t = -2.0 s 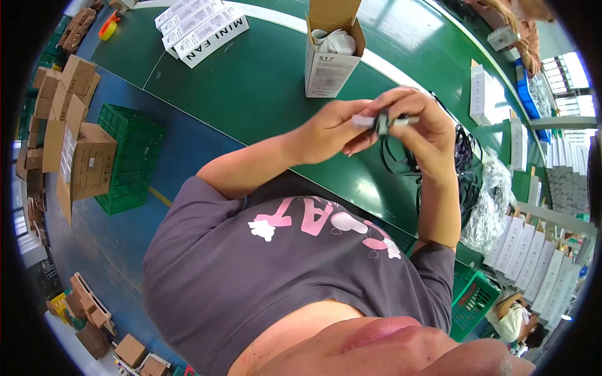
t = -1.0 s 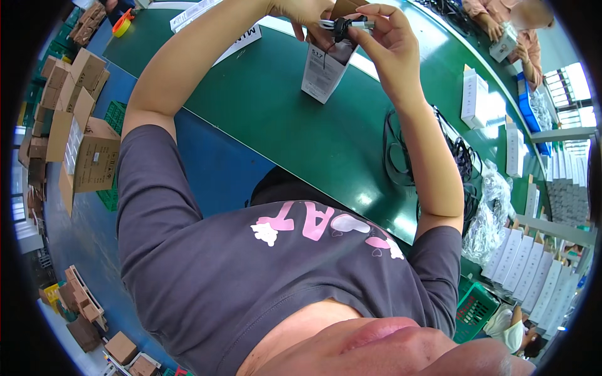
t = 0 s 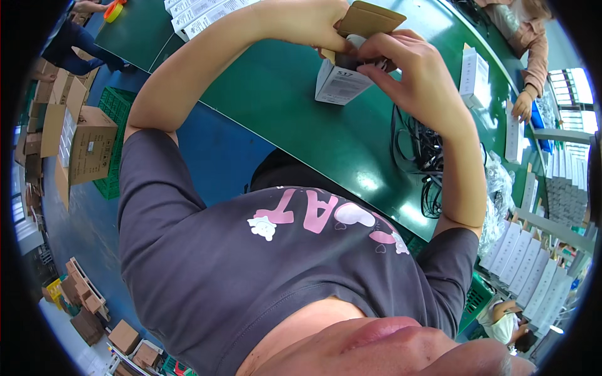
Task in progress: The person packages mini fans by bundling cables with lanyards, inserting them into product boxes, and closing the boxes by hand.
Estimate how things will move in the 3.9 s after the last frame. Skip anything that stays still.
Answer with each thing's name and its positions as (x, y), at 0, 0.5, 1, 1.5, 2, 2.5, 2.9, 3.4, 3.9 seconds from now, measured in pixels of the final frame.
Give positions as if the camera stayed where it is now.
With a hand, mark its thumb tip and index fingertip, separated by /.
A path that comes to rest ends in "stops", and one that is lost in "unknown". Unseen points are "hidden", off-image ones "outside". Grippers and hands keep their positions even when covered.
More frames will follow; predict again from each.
white mini fan box: (346, 73) (352, 74) (357, 77) (358, 84) (327, 59) (232, 22) (233, 17) stops
white mini fan box: (473, 77) (473, 77) (473, 77) (473, 77) (473, 77) (443, 43) (405, 28) (373, 52) (396, 57)
left hand: (347, 44)/(326, 33) (348, 36)/(351, 16) (357, 77)/(375, 57) (363, 82)/(385, 58) (336, 93)/(299, 37) (246, 21)/outside outside unknown
right hand: (370, 67)/(371, 55) (382, 94)/(388, 70) (369, 89)/(393, 58) (368, 95)/(392, 60) (343, 96)/(355, 80) (431, 47)/(453, 47) (408, 59)/(432, 40) (353, 102)/(410, 74) (359, 103)/(417, 80)

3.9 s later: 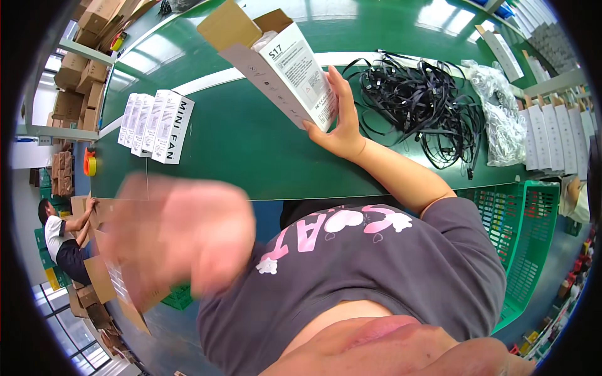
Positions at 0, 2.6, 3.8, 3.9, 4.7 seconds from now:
white mini fan box: (284, 73) (261, 95) stops
black lanyard: hidden (522, 86) (368, 114) (359, 126) (348, 98)
coiled white cable: hidden hidden (430, 100) (379, 103) (344, 91)
left hand: (206, 266)/(125, 264) (455, 114)/(448, 106) (381, 93)/(376, 63) (378, 97)/(373, 68) (355, 128)/(343, 125)

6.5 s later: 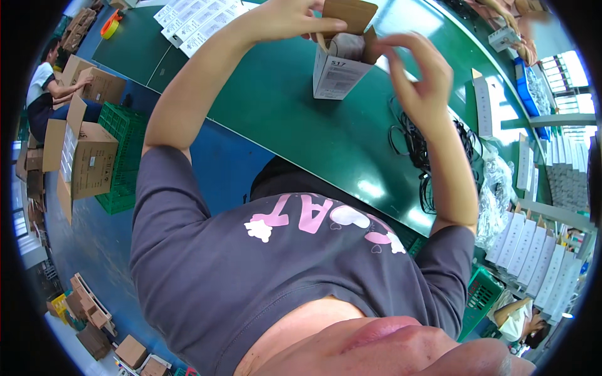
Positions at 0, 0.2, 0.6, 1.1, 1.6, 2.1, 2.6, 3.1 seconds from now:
white mini fan box: (340, 64) (340, 66) (343, 69) (350, 67) (305, 48) (222, 41) stops
left hand: (339, 28)/(332, 27) (337, 28)/(342, 14) (342, 48)/(353, 41) (356, 71)/(370, 39) (307, 61)/(276, 20) (253, 47)/(250, 19) (325, 98)/(337, 76) (321, 95)/(332, 79)
right hand: (375, 60)/(371, 43) (365, 78)/(367, 54) (358, 79)/(375, 55) (361, 78)/(384, 39) (399, 62)/(408, 52) (489, 109)/(489, 108) (518, 169)/(523, 169) (514, 178)/(525, 181)

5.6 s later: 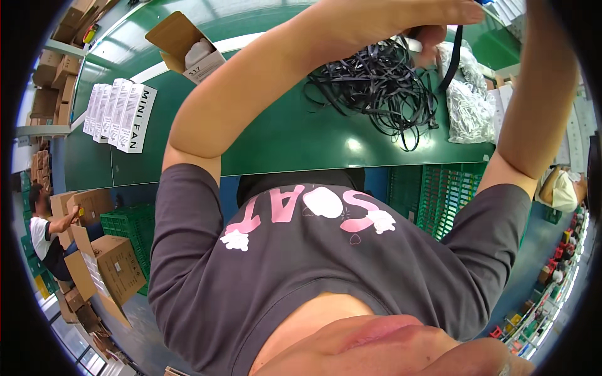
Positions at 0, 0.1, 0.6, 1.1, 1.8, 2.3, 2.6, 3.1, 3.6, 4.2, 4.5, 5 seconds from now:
black lanyard: (453, 55) (459, 41) (379, 19) (284, 56) (301, 133) (296, 126) (338, 73) (324, 60) (306, 104) (297, 63) (274, 90) (226, 37)
coiled white cable: hidden hidden hidden hidden hidden (487, 85) (464, 61) (338, 40) (309, 111) (294, 66) (269, 88) (219, 40)
left hand: outside (520, 20)/(493, 12) (417, 48)/(399, 10) (249, 45)/(243, 56) (321, 116)/(304, 120) (298, 93)/(285, 106) (330, 77)/(340, 73) (319, 79)/(320, 75) (304, 91)/(295, 93) (289, 78)/(293, 83) (264, 98)/(256, 102) (176, 60)/(159, 57)

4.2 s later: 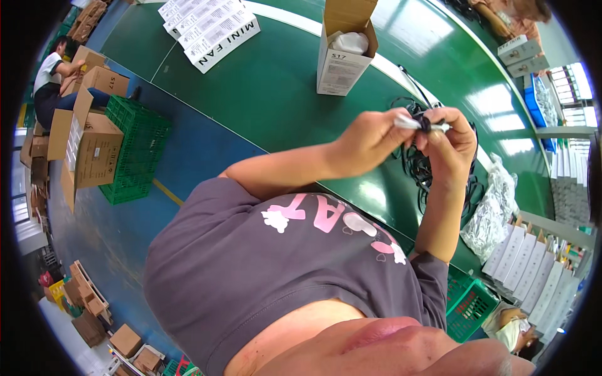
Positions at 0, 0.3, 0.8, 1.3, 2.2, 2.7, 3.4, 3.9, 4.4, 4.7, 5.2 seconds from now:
white mini fan box: (344, 58) (344, 58) (344, 58) (337, 49) (342, 68) (345, 67) (351, 67) (299, 46) (226, 28) (216, 24) (218, 21)
black lanyard: (423, 124) (387, 126) (400, 61) (347, 25) hidden hidden hidden hidden hidden hidden hidden
coiled white cable: (420, 124) (383, 121) (393, 57) (345, 21) hidden hidden hidden hidden hidden hidden hidden
left hand: (411, 131)/(404, 133) (376, 126)/(365, 123) (331, 30)/(320, 12) (336, 31)/(348, 21) (353, 43)/(341, 44) (351, 39)/(354, 21) (350, 62)/(366, 40) (300, 69)/(296, 26) (237, 36)/(229, 13) (250, 13)/outside (385, 79)/(397, 55)
right hand: (429, 132)/(430, 117) (400, 131)/(397, 122) (408, 65)/(413, 43) (361, 29)/(363, 10) (366, 71)/(354, 52) (358, 73)/(364, 53) (361, 74)/(380, 44) (351, 97)/(355, 80) (340, 117)/(337, 107) (341, 118)/(338, 109) (321, 129)/(320, 114)

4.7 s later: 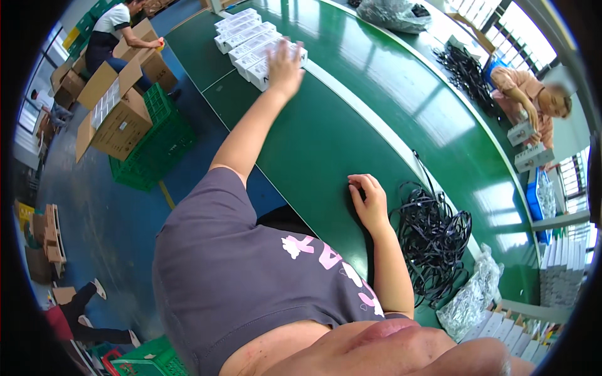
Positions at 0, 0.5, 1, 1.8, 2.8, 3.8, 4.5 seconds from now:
left hand: (304, 69)/(301, 44) (401, 162)/(416, 142) (397, 170)/(410, 163) (401, 151)/(400, 148) (399, 158)/(401, 155) (401, 159)/(399, 155) (400, 159)/(394, 153)
right hand: (354, 188)/(353, 179) (334, 193)/(337, 179) (336, 194)/(337, 178) (331, 191)/(332, 176) (327, 189)/(329, 175) (333, 191)/(332, 178) unknown

